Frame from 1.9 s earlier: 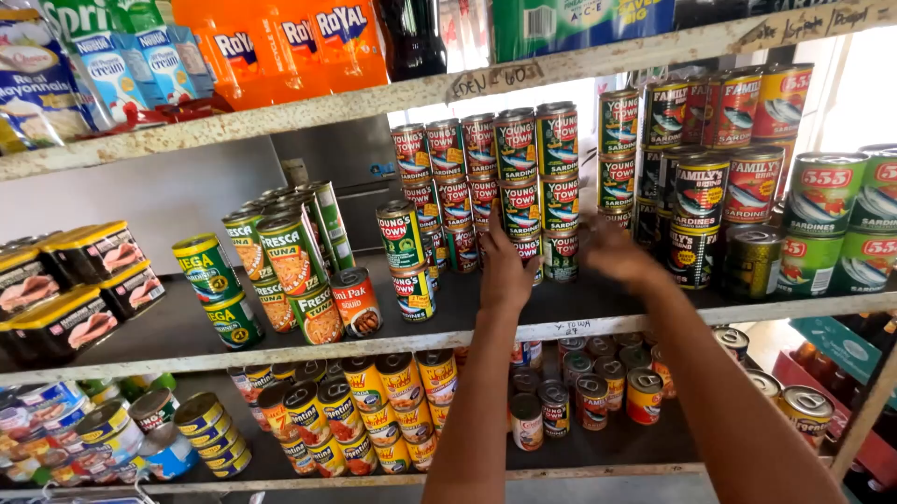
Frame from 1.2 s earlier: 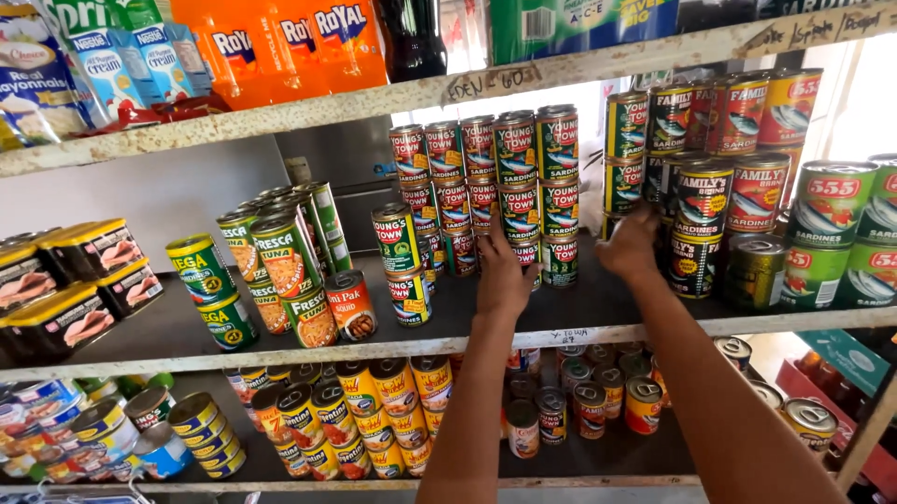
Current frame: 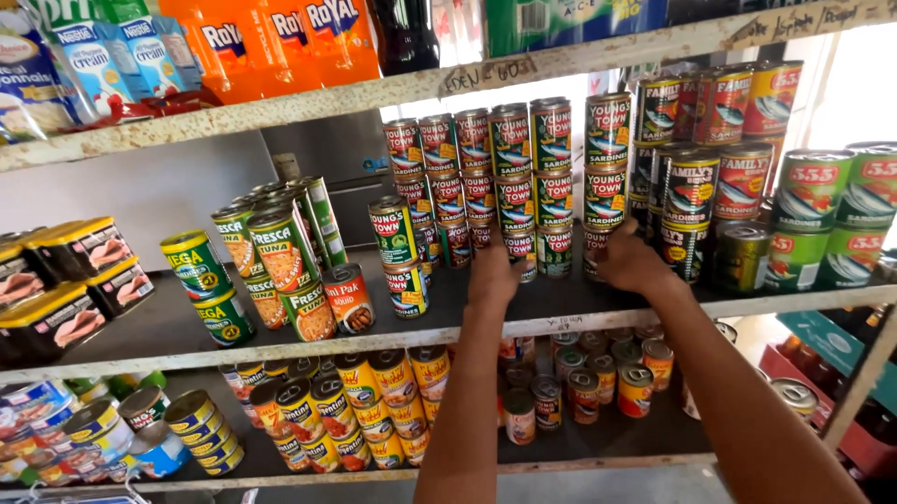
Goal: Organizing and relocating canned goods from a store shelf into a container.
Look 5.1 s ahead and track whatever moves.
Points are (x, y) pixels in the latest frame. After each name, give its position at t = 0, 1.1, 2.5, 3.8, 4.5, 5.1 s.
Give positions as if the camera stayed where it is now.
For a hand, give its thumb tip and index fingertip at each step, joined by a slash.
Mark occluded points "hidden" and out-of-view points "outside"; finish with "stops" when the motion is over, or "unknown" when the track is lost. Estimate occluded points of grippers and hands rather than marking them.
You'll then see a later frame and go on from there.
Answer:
stack of three green Young's Town sardine cans: (605, 189) (551, 199) (577, 198) stops
stack of two green Young's Town sardine cans: (399, 258) (399, 258) (397, 254) (540, 232) (537, 231) (571, 234)
left hand: (531, 263)/(494, 218) (520, 283)/(516, 254) (425, 281)/(370, 234) (553, 278)/(529, 243) (550, 278)/(499, 229) (579, 231)/(536, 204)
right hand: (591, 257)/(625, 231) (539, 267)/(576, 227) (442, 298)/(437, 259) (566, 278)/(582, 214) (570, 282)/(585, 215) (651, 257)/(654, 209)

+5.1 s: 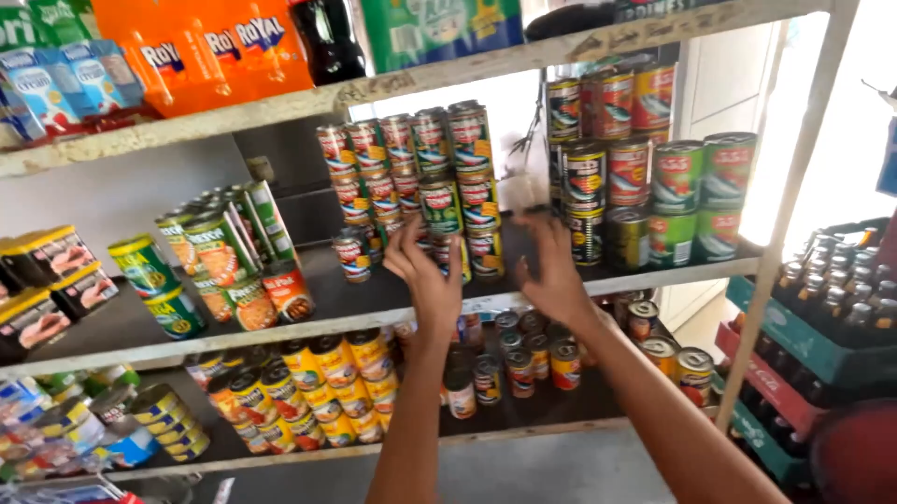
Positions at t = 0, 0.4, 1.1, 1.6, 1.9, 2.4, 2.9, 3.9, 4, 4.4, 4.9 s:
black Family's sardine can: (583, 175) (585, 179) (586, 129) (586, 125) (582, 123) (590, 122) (588, 123) (610, 114) (610, 114) (610, 114) (592, 127)
black Family's sardine can: (584, 235) (586, 236) (578, 245) (592, 245) (592, 245) (596, 244) (592, 245) (593, 255) (601, 252) (614, 258) (609, 256)
left hand: (458, 241)/(414, 218) (601, 228)/(556, 197) (598, 246)/(563, 217) (610, 241)/(572, 204) (610, 244)/(574, 208) (612, 248)/(574, 206) (609, 247)/(568, 206) (586, 271)/(576, 238) (558, 253)/(562, 215) (582, 239)/(570, 205) (570, 241)/(562, 217)
right hand: (524, 262)/(521, 218) (635, 183)/(620, 164) (595, 134)/(617, 113) (589, 119)/(605, 104) (589, 106)/(589, 96) (605, 99)/(598, 92) (597, 105)/(591, 89) (612, 263)/(592, 240) (622, 265)/(600, 243) (650, 234)/(633, 215) (593, 241)/(586, 194)

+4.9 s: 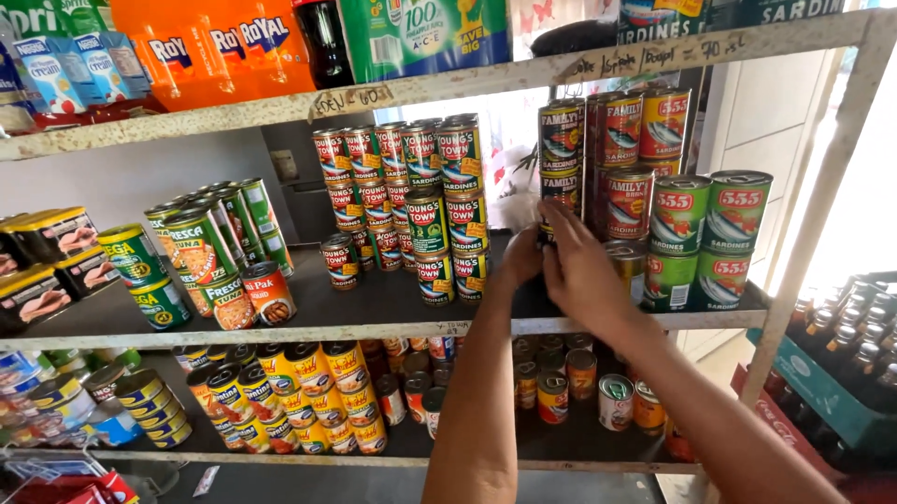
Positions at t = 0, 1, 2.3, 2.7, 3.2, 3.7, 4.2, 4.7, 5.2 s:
black Family's sardine can: (561, 137) (525, 133) (502, 132) stops
black Family's sardine can: (577, 267) (584, 264) (584, 264) (581, 267) (573, 273) (517, 245) (513, 252) stops
stack of two black Family's sardine cans: (562, 203) (527, 199) (506, 200) stops
left hand: (554, 248)/(550, 224) (531, 271)/(525, 260) (523, 300)/(530, 298) (531, 298)/(536, 291) (524, 277)/(528, 269) (538, 294)/(536, 281) (546, 284)/(554, 255) (549, 274)/(540, 231) (554, 280)/(534, 234)
right hand: (548, 251)/(544, 204) (523, 241)/(538, 225) (509, 257)/(500, 257) (532, 262)/(524, 250) (582, 251)/(583, 235) (527, 235)/(525, 202) (546, 244)/(573, 205) (542, 236)/(567, 226) (542, 234)/(562, 223)

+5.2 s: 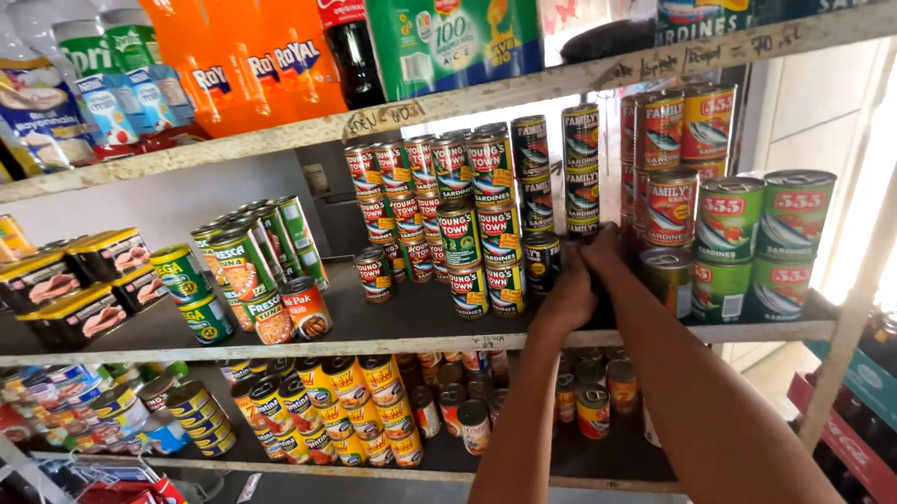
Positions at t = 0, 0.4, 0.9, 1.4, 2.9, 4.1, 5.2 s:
stack of three black Family's sardine cans: (582, 182) (570, 186) (572, 188) (576, 164) stops
olive-gold can: (667, 283) (667, 283) (667, 283) (662, 283) (487, 292) stops
four green 555 sardine cans: (757, 248) (757, 248) (757, 248) (757, 248) (757, 248) (618, 255) (560, 260)
left hand: (585, 290)/(563, 243) (581, 290)/(554, 243) (590, 276)/(569, 236) (601, 262)/(603, 245) (487, 326)/(470, 305) (610, 303)/(575, 277) (710, 315)/(702, 271)
right hand: (571, 242)/(592, 230) (561, 242)/(569, 232) (578, 238)/(589, 223) (679, 271)/(674, 241) (557, 293)/(560, 250) (636, 304)/(669, 249) (735, 251)/(744, 219)

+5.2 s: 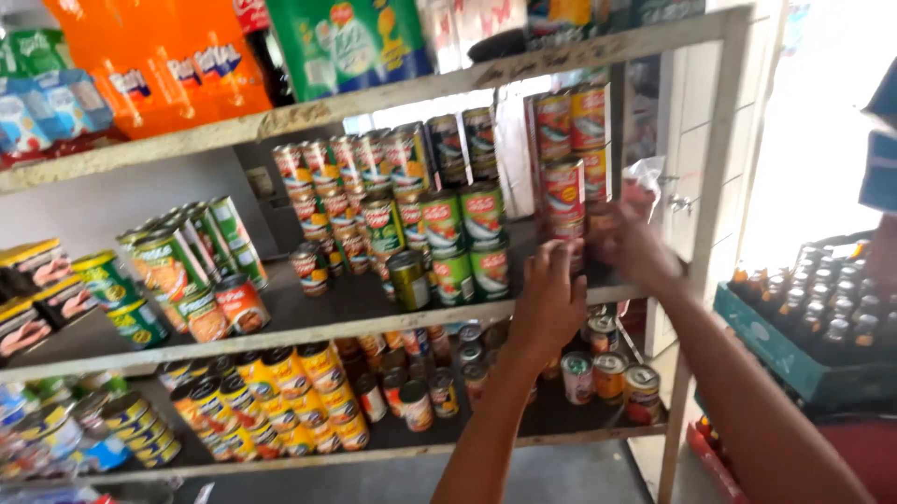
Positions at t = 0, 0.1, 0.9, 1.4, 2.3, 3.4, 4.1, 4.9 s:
red 555 sardine can: (604, 231) (604, 231) (631, 225) stops
stack of two red Family's sardine cans: (565, 214) (565, 214) (563, 205) (565, 206) (586, 201) (596, 207) stops
tall stack of red Family's sardine cans: (552, 144) (552, 144) (552, 144) (552, 144) (552, 144) (545, 169) (522, 170) (517, 172)
left hand: (582, 280)/(573, 244) (591, 270)/(580, 236) (571, 273)/(572, 263) (567, 258)/(534, 218) (575, 244)/(570, 230) (565, 229)/(531, 219) (534, 230)/(504, 214) (552, 207)/(531, 186)
right hand: (608, 226)/(612, 199) (597, 238)/(603, 202) (580, 247)/(592, 181) (573, 258)/(585, 215) (586, 241)/(576, 219) (579, 257)/(571, 234) (569, 260)/(562, 250) (502, 223)/(548, 190)

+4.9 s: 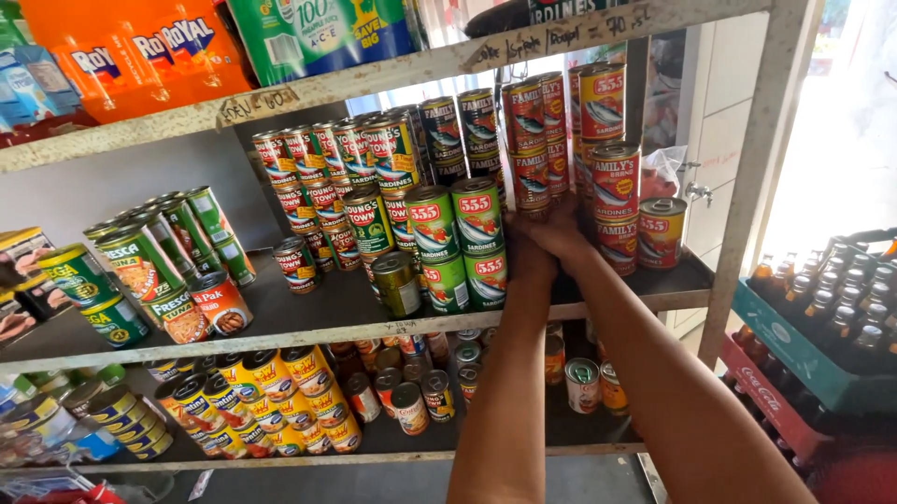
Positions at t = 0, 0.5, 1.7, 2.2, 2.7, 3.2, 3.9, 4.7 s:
left hand: (567, 201)/(544, 176) (555, 220)/(538, 213) (558, 249)/(516, 213) (555, 233)/(521, 207) (565, 234)/(521, 195) (562, 220)/(531, 196) (562, 224)/(528, 198) (562, 208)/(548, 183)
right hand: (511, 217)/(564, 181) (518, 216)/(565, 182) (510, 213)/(529, 170) (514, 207)/(533, 177) (508, 202)/(521, 176) (512, 208)/(532, 177) (518, 210)/(520, 190) (529, 218)/(555, 174)

